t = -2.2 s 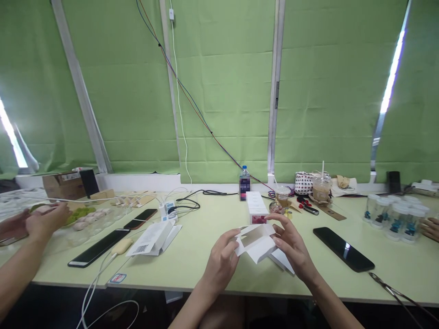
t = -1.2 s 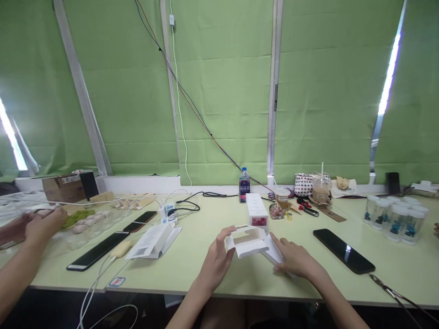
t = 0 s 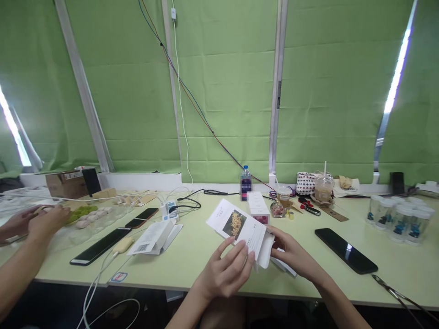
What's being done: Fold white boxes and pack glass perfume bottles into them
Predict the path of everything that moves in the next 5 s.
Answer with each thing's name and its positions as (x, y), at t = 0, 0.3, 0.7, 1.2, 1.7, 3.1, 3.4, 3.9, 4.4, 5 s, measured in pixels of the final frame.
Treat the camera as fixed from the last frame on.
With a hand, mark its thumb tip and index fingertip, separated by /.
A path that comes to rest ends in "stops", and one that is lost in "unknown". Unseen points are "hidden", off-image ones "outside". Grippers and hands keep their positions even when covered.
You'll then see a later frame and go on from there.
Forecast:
white perfume box with flower picture: (239, 229) (252, 238) (255, 247) (258, 247) (259, 249) (247, 236) stops
left hand: (244, 263)/(253, 258) (234, 249)/(241, 240) (235, 252)/(250, 249) (237, 253)/(254, 251) (238, 254)/(256, 254) (247, 260)/(256, 263) (247, 261)/(256, 265) (249, 262)/(259, 268) (250, 263)/(260, 264) (249, 264)/(257, 263)
right hand: (265, 247)/(255, 225) (273, 236)/(260, 223) (270, 236)/(258, 228) (271, 239)/(257, 231) (269, 242)/(259, 238) (269, 236)/(265, 234) (268, 237)/(266, 234) (268, 237)/(267, 236) stops

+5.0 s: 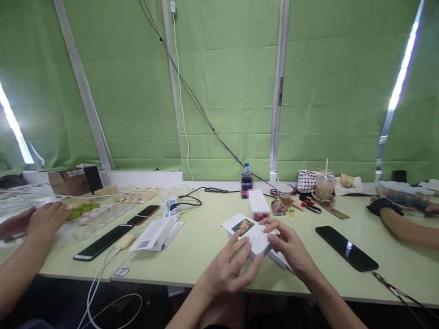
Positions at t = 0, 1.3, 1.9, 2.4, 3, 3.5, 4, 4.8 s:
white perfume box with flower picture: (248, 234) (251, 235) (253, 226) (245, 239) (248, 247) stops
left hand: (250, 261)/(257, 260) (247, 253)/(258, 249) (233, 236)/(234, 219) (240, 239)/(235, 219) (244, 249)/(236, 237) (242, 250)/(237, 240) (234, 233)/(234, 236) (237, 238)/(236, 238)
right hand: (268, 234)/(268, 236) (269, 229)/(265, 235) (263, 240)/(257, 225) (262, 263)/(252, 241) (264, 239)/(255, 239) (258, 241)/(251, 233) (257, 244)/(256, 231) (258, 245)/(251, 226)

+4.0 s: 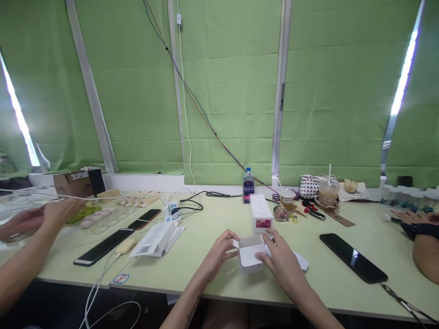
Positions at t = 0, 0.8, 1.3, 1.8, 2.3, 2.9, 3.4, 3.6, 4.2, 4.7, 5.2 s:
white perfume box with flower picture: (251, 255) (251, 255) (250, 254) (250, 252) (250, 249) (250, 249) (250, 249) (250, 249) (250, 249) (250, 250) (259, 249)
white cardboard insert: (298, 260) (298, 260) (298, 260) (298, 260) (278, 257) (280, 261) (279, 259) (279, 258) (284, 256) (291, 253) (300, 257)
left hand: (236, 239)/(237, 243) (240, 245)/(238, 244) (242, 252)/(242, 256) (241, 246)/(238, 237) (248, 255)/(234, 223) (240, 249)/(235, 228) (244, 250)/(239, 227) (247, 253)/(239, 227) (244, 252)/(244, 232) (240, 265)/(233, 232) (257, 290)/(254, 249)
right hand: (260, 251)/(259, 237) (261, 253)/(254, 232) (261, 253)/(256, 234) (269, 239)/(269, 220) (289, 276)/(280, 238) (291, 274)/(281, 244) (299, 284)/(278, 244) (301, 283)/(279, 243) (298, 261)/(293, 255) (302, 261)/(295, 247) (257, 261)/(263, 256)

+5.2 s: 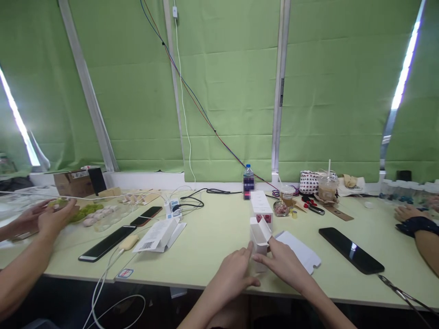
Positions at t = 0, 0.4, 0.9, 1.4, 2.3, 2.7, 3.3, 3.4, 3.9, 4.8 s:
white perfume box with flower picture: (259, 242) (254, 247) (247, 239) (247, 232) stops
white cardboard insert: (298, 250) (298, 250) (290, 250) (290, 252) (287, 249) (289, 249) (276, 252) (275, 244) (276, 243) (275, 251)
left hand: (258, 282)/(254, 243) (244, 253)/(239, 223) (240, 250)/(232, 218) (246, 244)/(241, 224) (249, 251)/(256, 238) (266, 264)/(274, 249) (254, 254)/(263, 247) (253, 252)/(259, 243) (258, 253)/(257, 228) (262, 259)/(264, 234)
right hand: (257, 254)/(263, 250) (261, 251)/(255, 238) (288, 253)/(286, 221) (293, 253)/(291, 232) (300, 254)/(291, 240) (301, 241)/(291, 236) (290, 238)/(276, 237) (301, 238)/(278, 229) (291, 233)/(277, 230) (286, 248)/(279, 254)

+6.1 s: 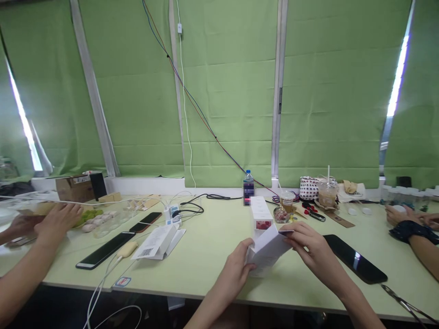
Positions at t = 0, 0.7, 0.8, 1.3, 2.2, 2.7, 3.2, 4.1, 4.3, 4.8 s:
white perfume box with flower picture: (257, 262) (265, 262) (267, 262) (267, 261) (262, 259) (259, 259) (259, 259) (247, 248) (248, 249) (268, 258)
white cardboard insert: (269, 248) (269, 256) (270, 255) (269, 254) (261, 248) (259, 245) (259, 245) (247, 236) stops
left hand: (250, 267)/(256, 246) (253, 271)/(257, 251) (253, 271)/(262, 254) (253, 269)/(264, 268) (254, 269)/(255, 242) (251, 271)/(246, 234) (251, 272)/(246, 235) (241, 265)/(231, 227) (242, 262)/(229, 226) (244, 268)/(258, 261)
right hand: (288, 238)/(280, 240) (277, 246)/(270, 247) (276, 246)/(271, 247) (273, 243)/(273, 252) (269, 241)/(267, 239) (271, 243)/(264, 239) (272, 243)/(261, 238) (285, 217)/(284, 215) (288, 213)/(287, 209) (293, 218)/(291, 212)

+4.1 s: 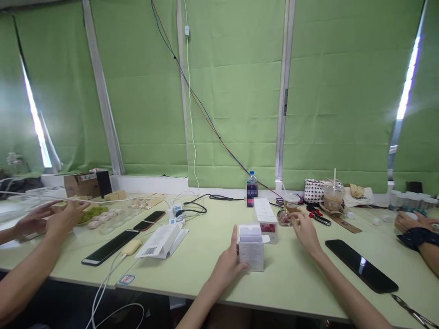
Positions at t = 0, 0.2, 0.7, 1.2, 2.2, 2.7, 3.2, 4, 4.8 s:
white perfume box with flower picture: (251, 250) (252, 252) (273, 262) (251, 254) (252, 254) (249, 247) (247, 243) stops
round glass perfume bottle: (285, 218) (285, 218) (285, 218) (285, 218) (284, 219) (293, 225) (291, 252) (292, 249) (285, 264)
small gold bottle cap: hidden hidden hidden hidden hidden hidden (298, 218) (318, 253) (317, 263)
left hand: (245, 267)/(235, 228) (245, 264)/(233, 228) (248, 270)/(262, 264) (243, 266)/(245, 252) (245, 266)/(246, 252) (244, 258)/(243, 249) (244, 249)/(226, 220) (290, 256)/(291, 239) (278, 268)/(284, 251)
right hand: (289, 220)/(288, 217) (292, 215)/(291, 211) (298, 221)/(295, 215) (295, 210)/(297, 206) (285, 210)/(286, 206) (298, 225)/(295, 221) (299, 221)/(299, 218) (318, 252)/(315, 255) (320, 260)/(314, 256)

